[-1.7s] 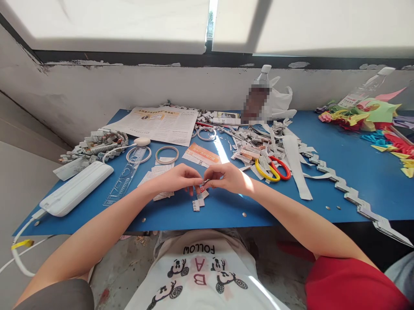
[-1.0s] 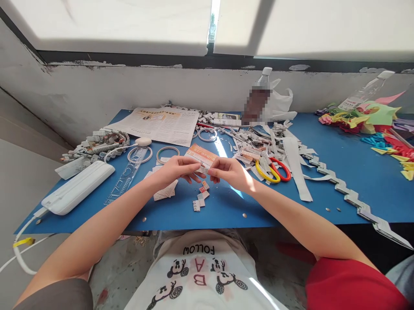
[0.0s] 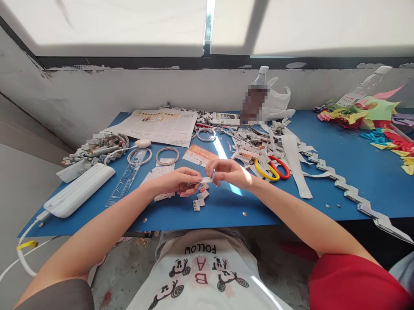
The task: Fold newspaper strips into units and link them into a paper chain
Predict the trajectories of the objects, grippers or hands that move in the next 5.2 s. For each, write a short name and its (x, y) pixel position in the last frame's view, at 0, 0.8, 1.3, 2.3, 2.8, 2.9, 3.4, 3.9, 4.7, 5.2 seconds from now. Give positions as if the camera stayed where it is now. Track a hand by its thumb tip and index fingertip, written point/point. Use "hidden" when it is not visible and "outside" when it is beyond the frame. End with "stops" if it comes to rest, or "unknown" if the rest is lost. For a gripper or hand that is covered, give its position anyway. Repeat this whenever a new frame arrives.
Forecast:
folded newspaper strip: (206, 180) (204, 173) (204, 170) (202, 169) (205, 174) (204, 172) (207, 178) (205, 179) (210, 163) (207, 174)
short zigzag paper chain: (201, 197) (201, 197) (201, 197) (201, 197) (201, 197) (201, 197) (201, 197) (201, 197) (197, 196) (200, 175)
left hand: (206, 180)/(196, 189) (206, 175)/(198, 179) (204, 169)/(203, 173) (207, 171)/(201, 179) (206, 172)/(202, 182) (205, 173)/(206, 183) (209, 179)/(208, 190) (208, 175)/(205, 185) (210, 186)/(204, 185) (206, 179)/(202, 171)
right hand: (212, 178)/(210, 178) (206, 177)/(204, 173) (206, 173)/(205, 167) (205, 169)/(207, 173) (205, 180)/(202, 177) (205, 175)/(205, 176) (204, 178)/(206, 177) (204, 180)/(211, 180) (210, 165)/(208, 161) (206, 175)/(207, 175)

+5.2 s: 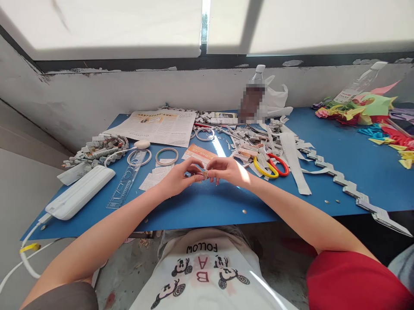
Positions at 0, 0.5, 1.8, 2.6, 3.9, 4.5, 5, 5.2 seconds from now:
left hand: (205, 178)/(202, 170) (205, 186)/(206, 181) (204, 181)/(203, 181) (201, 176)/(204, 174) (207, 178)/(205, 180) (205, 177)/(204, 177) (205, 175)/(203, 175) (206, 173)/(205, 169)
right hand: (205, 175)/(206, 174) (207, 184)/(208, 182) (208, 176)/(206, 179) (203, 173)/(208, 180) (209, 178)/(209, 184) (211, 175)/(210, 182) (211, 173)/(209, 180) (210, 172)/(210, 180)

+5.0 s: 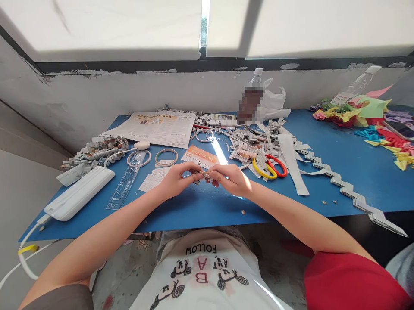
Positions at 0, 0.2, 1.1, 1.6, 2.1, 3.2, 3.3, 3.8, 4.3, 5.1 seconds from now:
folded newspaper strip: (206, 175) (207, 172) (208, 166) (209, 166) (203, 167) (210, 178) (210, 176) (203, 174) (204, 164) (204, 166)
short zigzag paper chain: (199, 179) (196, 183) (194, 177) (196, 180) (198, 183) (207, 180) (207, 179) (208, 189) stops
left hand: (204, 176)/(203, 176) (205, 174)/(204, 170) (200, 165)/(199, 163) (203, 167)/(200, 166) (205, 169)/(202, 168) (205, 183)/(209, 180) (207, 183)/(208, 179) (205, 176)/(203, 176) (203, 169)/(202, 172) (207, 172)/(202, 173)
right hand: (211, 174)/(209, 181) (209, 173)/(209, 181) (211, 160)/(209, 161) (205, 172)/(206, 168) (204, 170)/(204, 170) (212, 181)/(207, 179) (211, 180)/(206, 179) (207, 177)/(204, 177) (210, 169)/(202, 158) (207, 171)/(204, 163)

